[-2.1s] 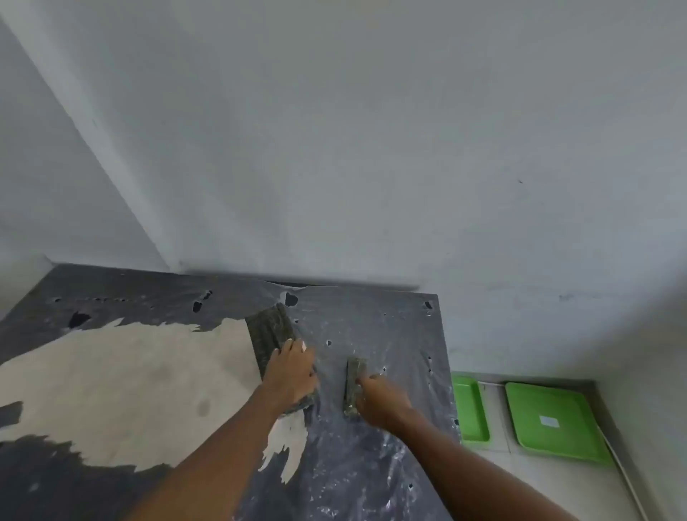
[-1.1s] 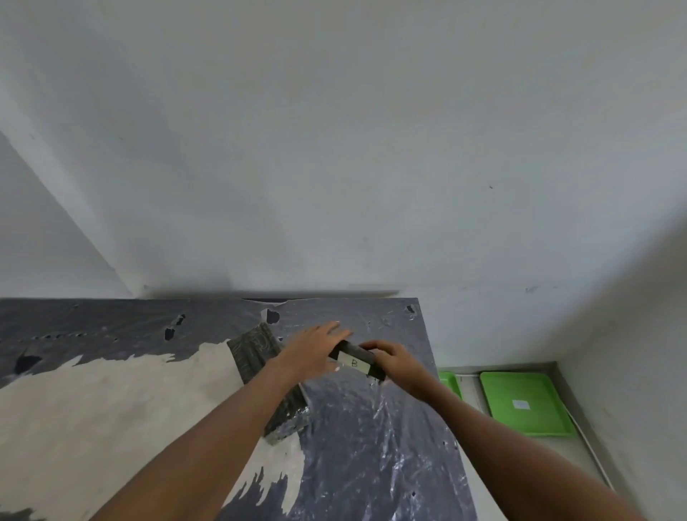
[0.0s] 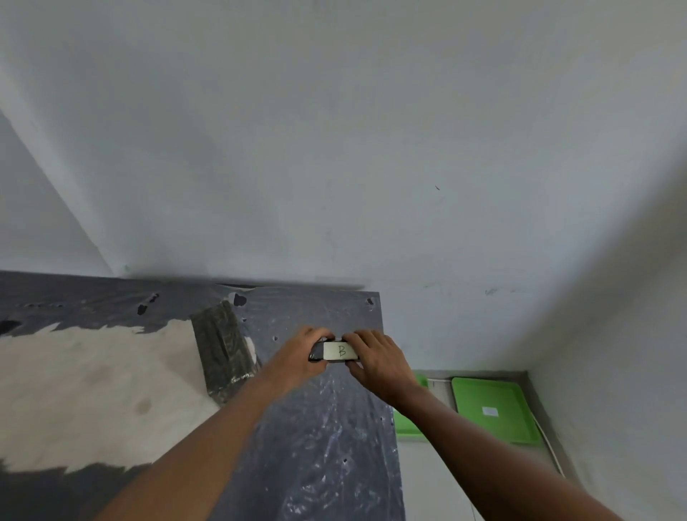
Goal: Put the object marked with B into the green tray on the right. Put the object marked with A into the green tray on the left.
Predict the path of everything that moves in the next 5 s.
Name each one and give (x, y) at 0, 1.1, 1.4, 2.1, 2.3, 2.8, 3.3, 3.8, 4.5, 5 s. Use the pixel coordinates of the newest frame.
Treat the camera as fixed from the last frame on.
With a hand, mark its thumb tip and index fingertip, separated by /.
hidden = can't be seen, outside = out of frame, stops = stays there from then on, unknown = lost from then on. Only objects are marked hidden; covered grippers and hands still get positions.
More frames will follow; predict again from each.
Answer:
small black block labeled B: (336, 351) (556, 468) (616, 451) (537, 437) (514, 439) (504, 431) (489, 402) (489, 396) stops
left hand: (326, 363)/(332, 338) (529, 469)/(517, 437) (595, 453)/(589, 436) (520, 437)/(514, 423) (498, 441)/(494, 428) (484, 433)/(480, 422) (471, 413)/(466, 400) (468, 415)/(464, 403) (476, 424)/(475, 410) (518, 412)/(512, 393)
right hand: (349, 359)/(345, 338) (583, 486)/(560, 450) (645, 466)/(619, 438) (549, 444)/(539, 427) (527, 447)/(517, 431) (514, 437)/(505, 425) (499, 406)/(491, 395) (499, 403)/(491, 388) (505, 426)/(502, 410) (556, 413)/(551, 392)

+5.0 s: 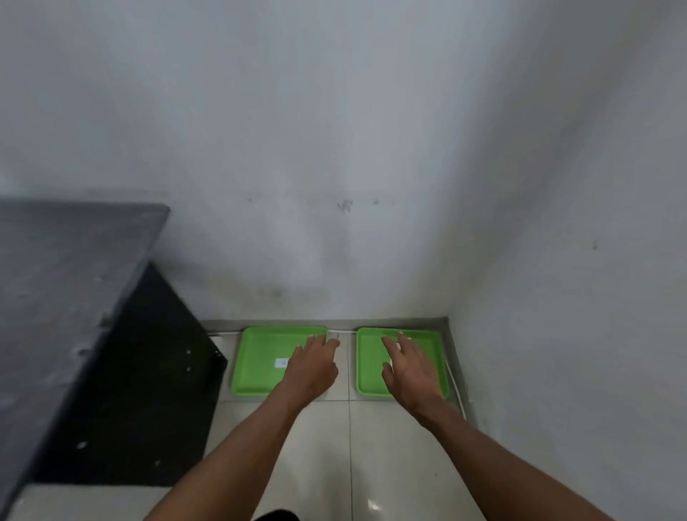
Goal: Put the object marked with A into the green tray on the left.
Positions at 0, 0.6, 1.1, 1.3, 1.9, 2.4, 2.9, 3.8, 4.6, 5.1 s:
large black wrapped box labeled A: outside outside outside outside outside outside (27, 295) (22, 310) (27, 328) (44, 336)
left hand: (327, 363)/(334, 338) (66, 296)/(95, 260) outside outside outside outside outside outside outside outside
right hand: (387, 362)/(388, 333) (153, 295)/(163, 251) outside outside outside outside outside outside outside outside

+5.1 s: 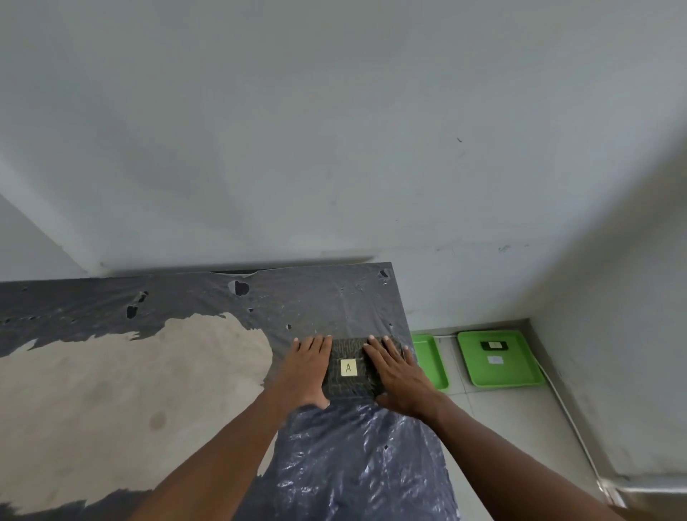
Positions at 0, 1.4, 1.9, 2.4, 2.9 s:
large black wrapped box labeled A: (350, 370) (535, 352) (482, 354) (439, 369) (417, 355)
left hand: (330, 402)/(329, 337) (513, 385)/(499, 327) (468, 372)/(461, 335) (432, 385)/(425, 352) (411, 369)/(403, 340)
right hand: (374, 395)/(367, 341) (553, 382)/(561, 329) (504, 380)/(519, 340) (455, 390)/(464, 360) (434, 396)/(435, 372)

